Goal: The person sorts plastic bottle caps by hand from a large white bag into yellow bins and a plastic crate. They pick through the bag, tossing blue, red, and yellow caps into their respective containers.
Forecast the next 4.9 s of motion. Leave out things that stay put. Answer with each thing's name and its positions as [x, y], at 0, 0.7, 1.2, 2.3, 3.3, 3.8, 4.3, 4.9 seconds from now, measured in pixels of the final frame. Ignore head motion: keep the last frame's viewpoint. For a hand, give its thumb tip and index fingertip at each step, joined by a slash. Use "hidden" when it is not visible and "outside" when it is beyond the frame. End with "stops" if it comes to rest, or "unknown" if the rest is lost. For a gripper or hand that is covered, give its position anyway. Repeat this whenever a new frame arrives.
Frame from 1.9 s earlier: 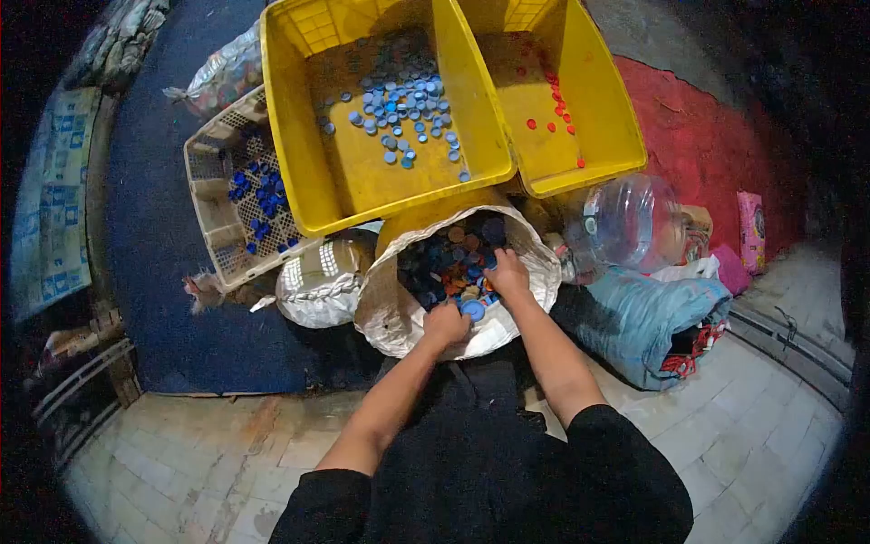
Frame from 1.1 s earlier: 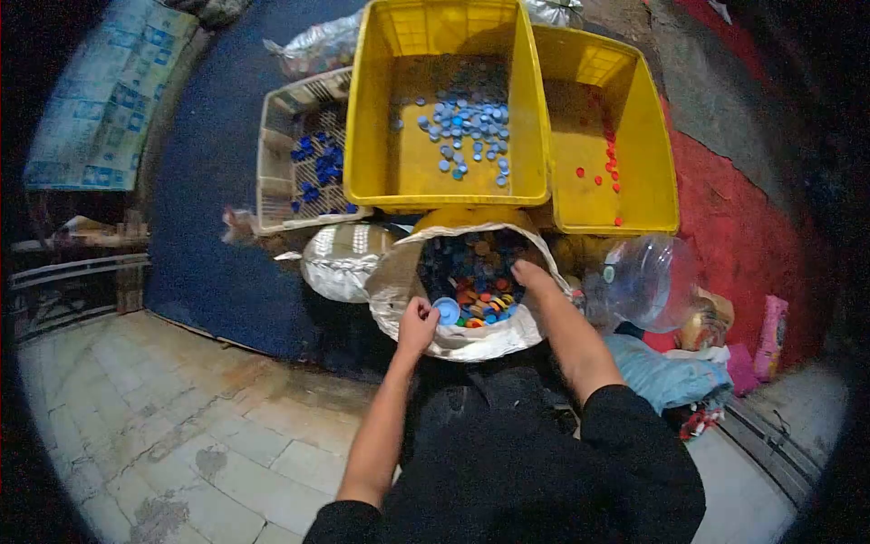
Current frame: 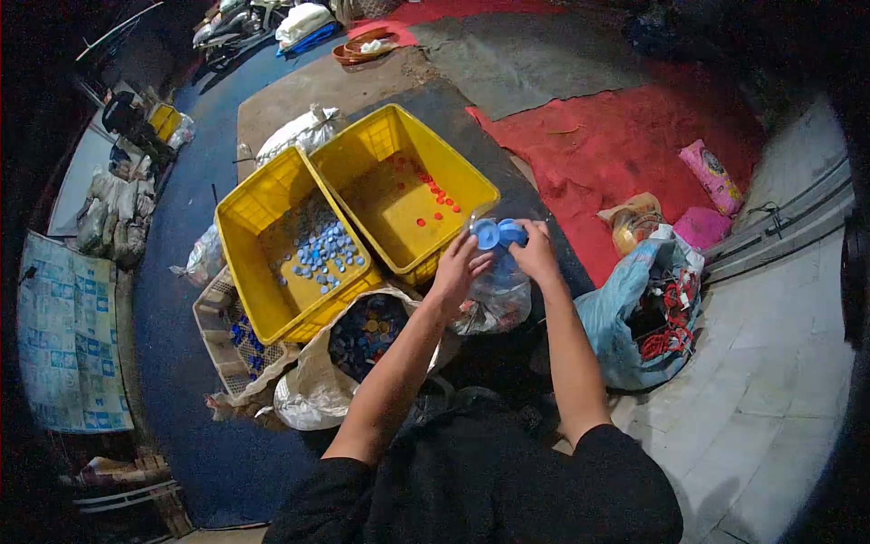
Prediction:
handful of blue bottle caps: hidden hidden hidden [357, 361] [318, 405] [336, 377] [354, 350] hidden
left hand: [472, 239]/[471, 232] [391, 364]/[386, 359] [386, 405]/[385, 405] [352, 361]/[355, 357] [310, 393]/[320, 394] [373, 347]/[371, 350] [350, 349]/[350, 354] [340, 392]/[343, 395]
right hand: [513, 246]/[519, 227] [434, 333]/[434, 324] [376, 349]/[378, 341] [371, 354]/[379, 352] [376, 351]/[385, 350] [386, 345]/[386, 351] [378, 342]/[382, 340] [372, 331]/[379, 331]

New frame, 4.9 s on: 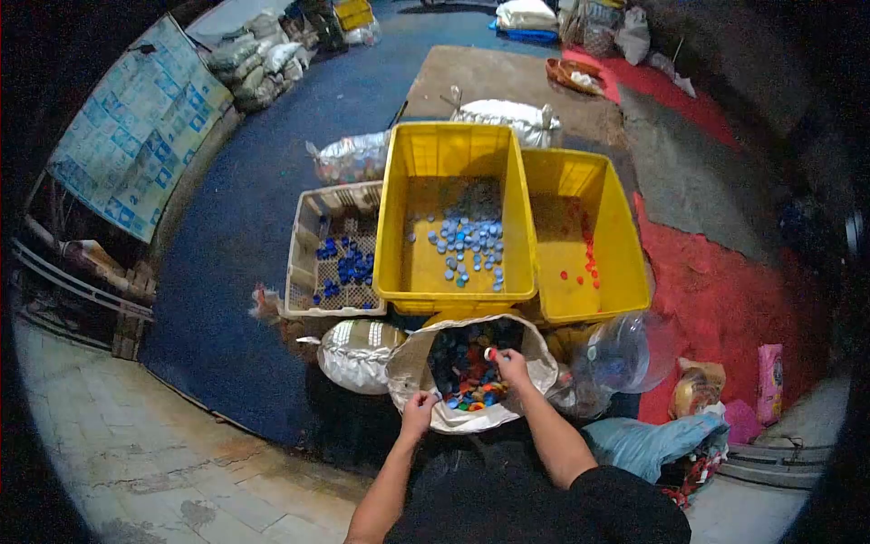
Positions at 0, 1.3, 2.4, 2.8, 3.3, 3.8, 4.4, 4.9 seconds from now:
left hand: [435, 395]/[433, 397] [468, 385]/[474, 387] [474, 410]/[467, 396] [470, 414]/[459, 402] [472, 380]/[465, 373] [472, 377]/[457, 365] [471, 368]/[458, 355] [469, 364]/[461, 363]
right hand: [494, 354]/[496, 357] [520, 349]/[517, 355] [479, 400]/[482, 389] [484, 396]/[486, 393] [487, 369]/[489, 371] [500, 365]/[500, 359] [503, 358]/[500, 364] [485, 357]/[491, 359]

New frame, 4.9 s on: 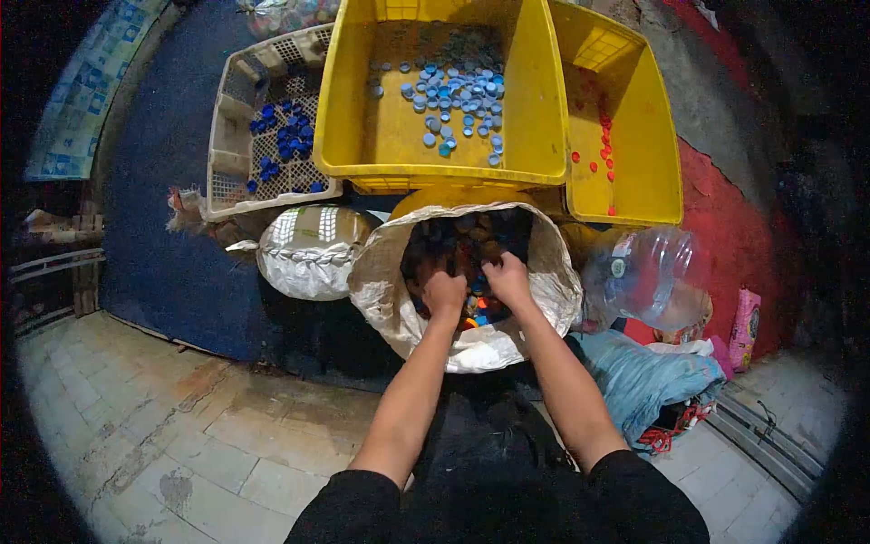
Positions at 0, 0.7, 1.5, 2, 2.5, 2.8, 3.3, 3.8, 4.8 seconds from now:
red bottle cap: hidden [440, 310] [629, 262] hidden hidden hidden hidden hidden hidden
left hand: [459, 269]/[448, 265] [435, 308]/[437, 302] [598, 243]/[613, 236] [472, 363]/[452, 338] [443, 360]/[440, 351] [441, 367]/[439, 358] [457, 362]/[442, 341] [431, 309]/[429, 305] [410, 322]/[409, 325]
right hand: [484, 261]/[491, 263] [479, 260]/[483, 253] [684, 289]/[653, 264] [535, 326]/[529, 315] [447, 305]/[442, 290] [437, 302]/[431, 297] [442, 301]/[439, 295] [550, 305]/[543, 305] [455, 324]/[455, 317]

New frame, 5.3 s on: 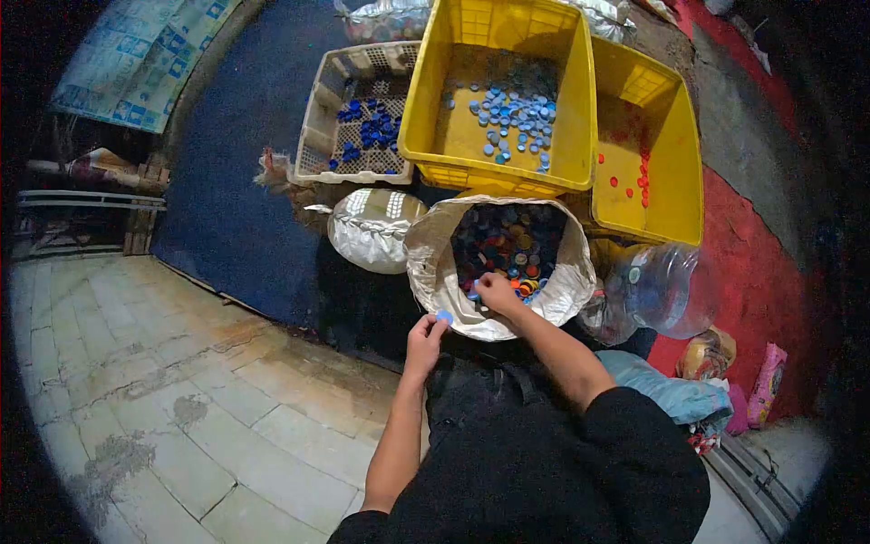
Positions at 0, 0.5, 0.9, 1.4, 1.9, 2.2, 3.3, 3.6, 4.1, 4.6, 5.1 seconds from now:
handful of light blue bottle caps: hidden [538, 318] [569, 155] hidden hidden hidden hidden hidden hidden hidden hidden
light blue bottle cap: [444, 318] [505, 312] hidden hidden hidden hidden hidden hidden hidden hidden hidden
left hand: [445, 320]/[446, 324] [505, 302]/[512, 303] [500, 169]/[520, 182] [503, 340]/[499, 310] [491, 336]/[498, 305] [480, 334]/[481, 314] [494, 290]/[490, 281] [474, 296]/[466, 291] [487, 285]/[474, 272] [502, 259]/[498, 247] [505, 238]/[504, 216]
right hand: [479, 286]/[478, 286] [542, 300]/[530, 300] [622, 204]/[604, 184] [504, 327]/[507, 313] [522, 319]/[525, 311] [508, 298]/[513, 285] [523, 271]/[529, 262] [522, 251]/[527, 240] [528, 259]/[536, 257] stops

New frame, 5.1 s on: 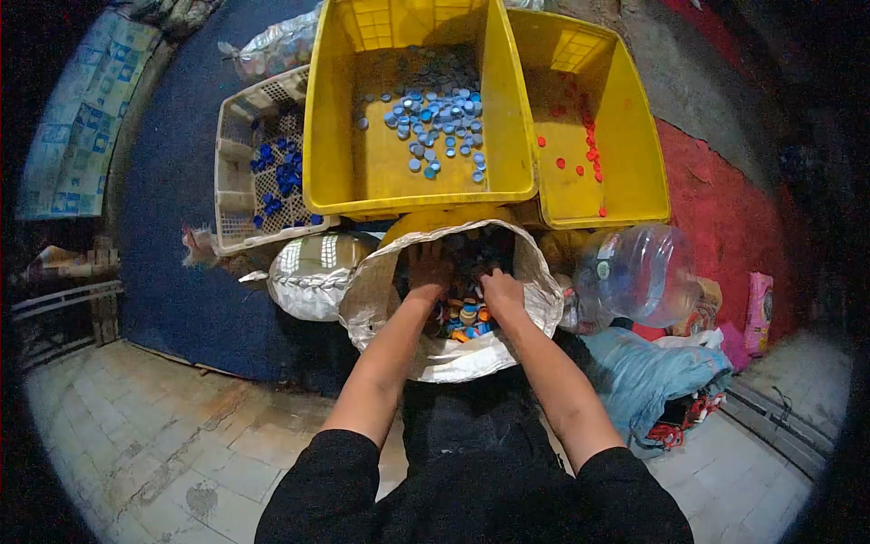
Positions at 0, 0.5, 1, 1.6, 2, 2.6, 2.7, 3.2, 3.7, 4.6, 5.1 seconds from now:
handful of gold bottle caps: [495, 293] [498, 305] [494, 309] [484, 269] [477, 245] [486, 319] [483, 325] [500, 325] [516, 325] [506, 313] [575, 157]
yellow bottle cap: hidden hidden [419, 283] [420, 332] [430, 328] [479, 337] [488, 340] [450, 336] hidden hidden [437, 321]
orange bottle cap: hidden hidden hidden hidden hidden hidden hidden hidden hidden [492, 333] [652, 198]
left hand: [451, 265]/[445, 242] [450, 260]/[450, 236] [427, 283]/[423, 278] [424, 344]/[410, 334] [437, 345]/[417, 332] [497, 366]/[481, 343] [502, 370]/[486, 346] [467, 356]/[446, 341] [456, 311]/[458, 300] [488, 324]/[494, 314] [590, 208]/[601, 201]
right hand: [486, 289]/[489, 285] [508, 292]/[491, 294] [499, 298]/[492, 299] [452, 254]/[453, 236] [469, 266]/[477, 256] [510, 344]/[499, 344] [508, 346]/[492, 352] [490, 337]/[489, 342] [535, 327]/[524, 322] [542, 314]/[522, 316] [682, 264]/[641, 239]

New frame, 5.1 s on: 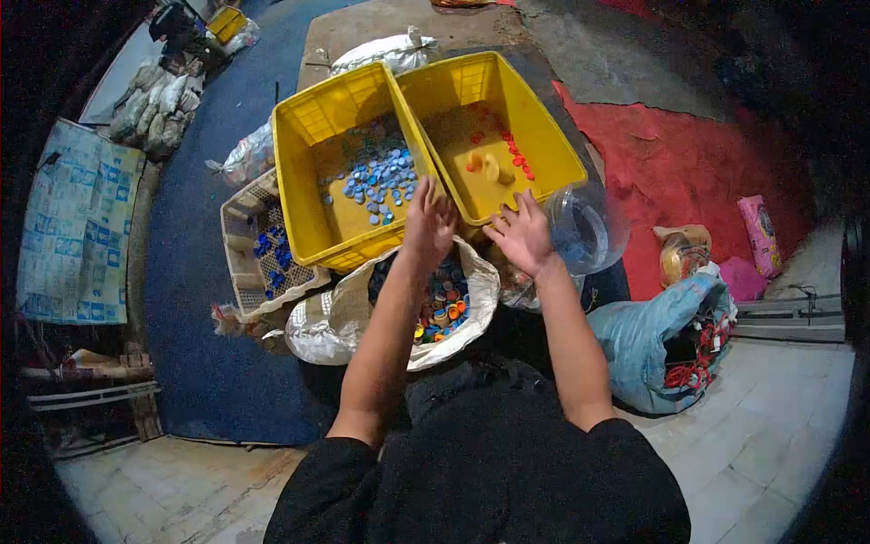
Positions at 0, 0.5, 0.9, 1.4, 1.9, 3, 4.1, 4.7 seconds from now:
handful of gold bottle caps: [492, 167] [466, 151] stops
handful of blue bottle caps: hidden hidden hidden [425, 330] hidden hidden hidden [402, 321]
handful of light blue bottle caps: hidden hidden hidden [453, 289] [454, 294] hidden hidden [439, 308]
left hand: [423, 188]/[447, 182] [436, 339]/[427, 335] [442, 349]/[429, 344] [430, 330]/[423, 325] [426, 309]/[427, 306] [398, 326]/[400, 323] [400, 302]/[396, 307] [399, 316]/[406, 316]
right hand: [532, 193]/[510, 196] [440, 298]/[442, 288] [431, 294]/[433, 296] [449, 294]/[450, 283] [454, 300]/[452, 291] [437, 293]/[444, 288] [439, 282]/[445, 282] [436, 299]/[429, 297]

